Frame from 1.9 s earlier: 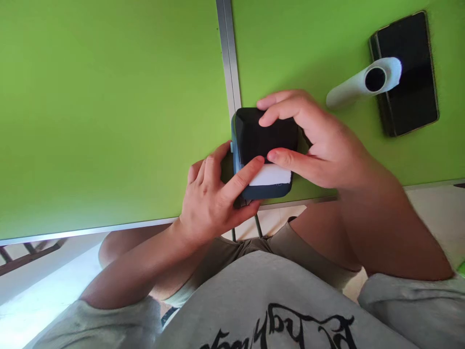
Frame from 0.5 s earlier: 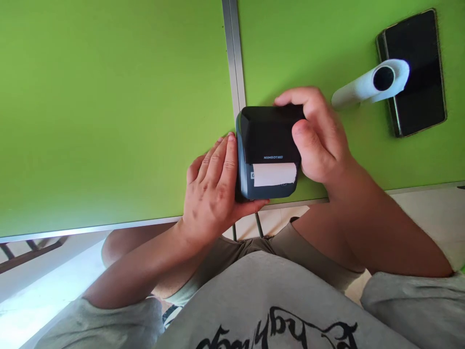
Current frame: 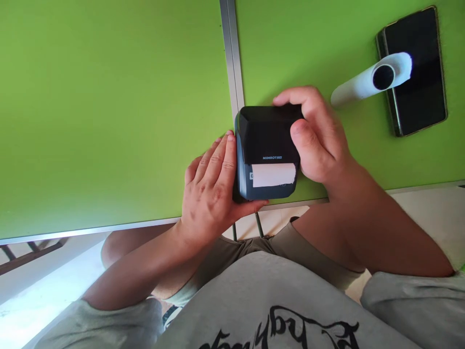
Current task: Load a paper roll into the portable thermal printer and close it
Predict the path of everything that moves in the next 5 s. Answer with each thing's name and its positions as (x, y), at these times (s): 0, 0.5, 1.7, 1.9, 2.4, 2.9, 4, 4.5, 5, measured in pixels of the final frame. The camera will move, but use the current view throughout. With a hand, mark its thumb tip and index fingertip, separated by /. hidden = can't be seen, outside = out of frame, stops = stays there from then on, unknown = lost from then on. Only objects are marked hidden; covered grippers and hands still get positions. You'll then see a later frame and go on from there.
left hand: (268, 198)/(237, 134) (264, 196)/(232, 143) (263, 201)/(241, 139) (263, 202)/(241, 138) (264, 199)/(240, 141) (265, 198)/(239, 141) (268, 200)/(241, 133) stops
right hand: (296, 129)/(270, 103) (294, 128)/(269, 107) (293, 130)/(270, 108) (292, 127)/(268, 107) (294, 128)/(271, 105) (312, 115)/(285, 96) (297, 138)/(285, 106) (307, 149)/(288, 97) (284, 171)/(291, 106)

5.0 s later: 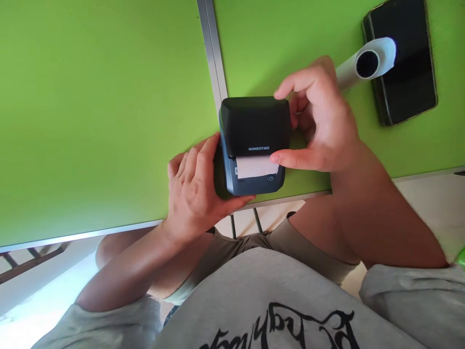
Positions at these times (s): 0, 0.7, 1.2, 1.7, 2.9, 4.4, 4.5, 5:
white paper roll with narrow core: hidden (256, 137) (256, 146) (377, 63) (304, 95) stops
thin white paper roll with wide black core: (361, 66) (361, 66) (361, 66) (361, 66) (361, 66) (346, 70) (342, 74) (346, 72)
right hand: (268, 167)/(271, 99) (283, 75)/(307, 110) (250, 133)/(253, 130) (365, 35)/(295, 70) (285, 117)/(297, 68) (321, 95)/(353, 29) (320, 95)/(329, 52) (318, 90)/(333, 59)

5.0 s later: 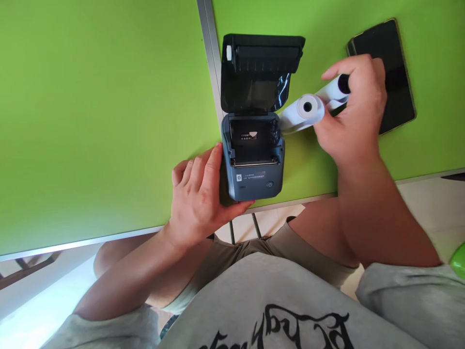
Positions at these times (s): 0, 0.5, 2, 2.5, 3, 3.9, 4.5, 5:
thin white paper roll with wide black core: (335, 90) (266, 135) (257, 156) hidden hidden hidden hidden hidden
left hand: (256, 200)/(222, 145) (255, 201)/(222, 146) (248, 200)/(253, 174) (246, 196)/(252, 169) (247, 196)/(246, 157) (250, 196)/(244, 154) (255, 200)/(223, 144) (257, 202)/(223, 142)
right hand: (311, 104)/(323, 78) (264, 142)/(259, 127) (278, 126)/(291, 66) (286, 126)/(285, 103) (262, 144)/(274, 100) (263, 147)/(272, 96) (275, 131)/(271, 116) (268, 138)/(261, 116)

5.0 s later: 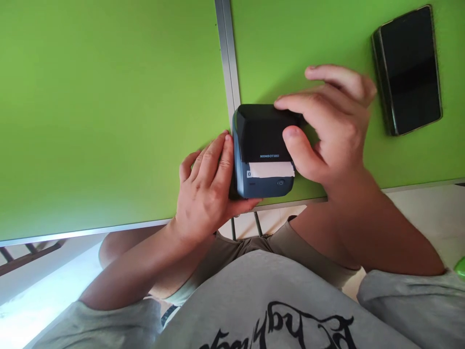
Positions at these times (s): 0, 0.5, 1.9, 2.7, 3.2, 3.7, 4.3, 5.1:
thin white paper roll with wide black core: hidden hidden hidden (267, 147) (277, 140) (412, 42) (361, 71) (372, 61)
right hand: (285, 132)/(276, 109) (268, 179)/(270, 102) (271, 169)/(275, 105) (270, 132)/(271, 122) (282, 143)/(274, 118) (393, 34)/(385, 45) (326, 100)/(358, 55) (308, 134)/(311, 110)

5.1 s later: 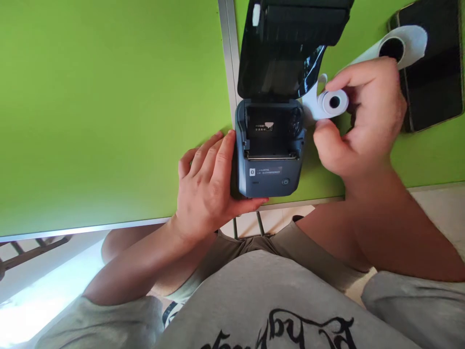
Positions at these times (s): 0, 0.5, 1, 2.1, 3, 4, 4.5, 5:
white paper roll with narrow core: (325, 103) (333, 96) (328, 105) (325, 101) (323, 105) (405, 67) (348, 92) (309, 109)
right hand: (317, 129)/(321, 102) (315, 118)/(329, 86) (305, 122)/(318, 80) (313, 120)/(309, 95) (317, 129)/(318, 91) (357, 105)/(389, 28) unknown

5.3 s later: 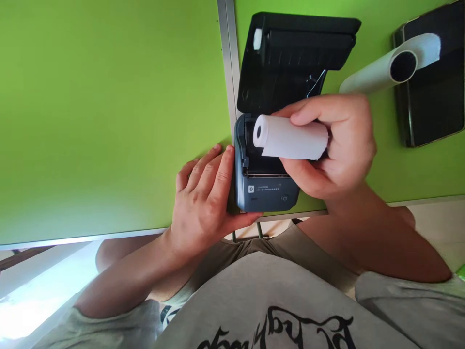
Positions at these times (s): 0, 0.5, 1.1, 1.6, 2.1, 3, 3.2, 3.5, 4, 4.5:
white paper roll with narrow core: (291, 137) (274, 150) (274, 164) (273, 165) (272, 180) hidden hidden hidden hidden hidden
left hand: (265, 214)/(237, 143) (265, 215)/(237, 146) (264, 210)/(266, 170) (260, 211)/(262, 185) (259, 211)/(262, 190) (257, 209)/(260, 169) (258, 208)/(260, 170) (256, 207)/(260, 169) (257, 208)/(260, 170) (263, 214)/(235, 149)
right hand: (278, 157)/(283, 127) (283, 153)/(280, 153) (336, 203)/(288, 184) (321, 106)/(316, 99) (455, 79)/(357, 73) (267, 164)/(265, 138) (267, 166)/(265, 140) (268, 168)/(265, 144) (268, 169)/(265, 144) (271, 163)/(269, 135)

